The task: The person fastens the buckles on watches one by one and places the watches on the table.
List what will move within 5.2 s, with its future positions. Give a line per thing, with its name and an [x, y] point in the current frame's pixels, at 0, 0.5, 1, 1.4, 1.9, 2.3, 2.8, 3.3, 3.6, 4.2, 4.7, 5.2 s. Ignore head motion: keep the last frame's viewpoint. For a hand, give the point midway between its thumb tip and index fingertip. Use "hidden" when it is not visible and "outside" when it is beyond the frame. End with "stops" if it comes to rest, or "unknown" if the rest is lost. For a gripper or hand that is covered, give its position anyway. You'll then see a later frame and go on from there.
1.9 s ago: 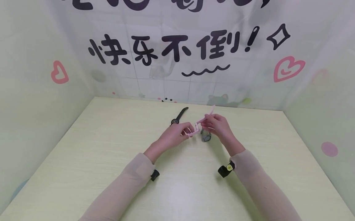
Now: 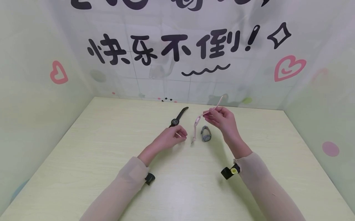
pink wristwatch: [197, 120] [195, 118] [193, 116] [193, 116] [192, 115] [193, 119] [192, 121] [191, 123] [192, 126] [191, 129] stops
left hand: [181, 137] [185, 138] [188, 137] [187, 131] [183, 124] [179, 120] [174, 115] stops
right hand: [205, 110] [203, 108] [201, 108] [201, 108] [202, 109] [203, 109] [202, 111] [200, 112] [199, 113] [194, 115] [191, 118] [190, 120]

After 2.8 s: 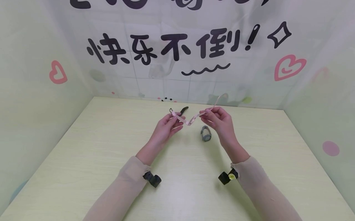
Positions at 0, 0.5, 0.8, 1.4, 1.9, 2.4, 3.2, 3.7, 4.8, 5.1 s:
pink wristwatch: [192, 121] [191, 123] [192, 125] [191, 129] [189, 129] [189, 130] [190, 130] stops
left hand: [174, 115] [174, 114] [174, 113] [174, 112] [173, 112] [174, 113] [176, 113] [178, 115] [180, 118] [182, 119]
right hand: [202, 111] [200, 112] [198, 113] [194, 115] [191, 118] [190, 120] stops

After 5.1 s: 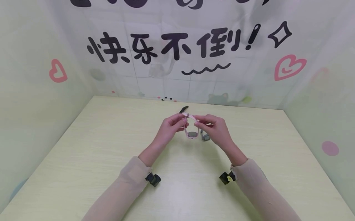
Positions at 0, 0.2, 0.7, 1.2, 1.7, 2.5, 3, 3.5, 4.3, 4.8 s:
pink wristwatch: [192, 131] [192, 131] [191, 132] [190, 134] [188, 133] [189, 128] [190, 127] [190, 126] [192, 125] [193, 123]
left hand: [182, 118] [183, 118] [183, 117] [186, 122] [187, 122] [188, 125] [189, 126] [189, 124] [187, 123] [187, 122]
right hand: [189, 121] [189, 121] [188, 123] [183, 120] [185, 120] [190, 114] [194, 116] [193, 120] [196, 118] [196, 118]

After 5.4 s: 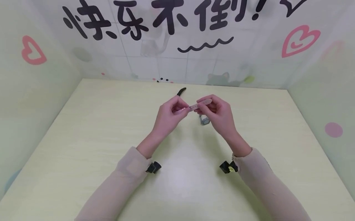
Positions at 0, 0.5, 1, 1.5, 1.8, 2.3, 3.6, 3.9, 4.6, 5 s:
pink wristwatch: [191, 109] [193, 109] [192, 111] [192, 112] [192, 112] [190, 113] [189, 120] [190, 119] stops
right hand: [193, 104] [193, 106] [192, 109] [190, 111] [190, 112] [191, 112] [190, 115] [191, 112] [195, 109] [195, 111]

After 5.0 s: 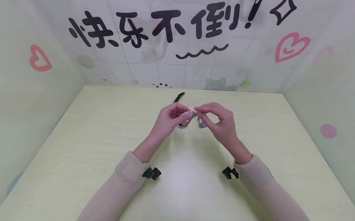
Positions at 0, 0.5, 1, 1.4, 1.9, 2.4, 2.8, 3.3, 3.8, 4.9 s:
right hand: [192, 113] [192, 113] [189, 115] [189, 116] [188, 114] [187, 114] [186, 116] [187, 115] [184, 118] [187, 118]

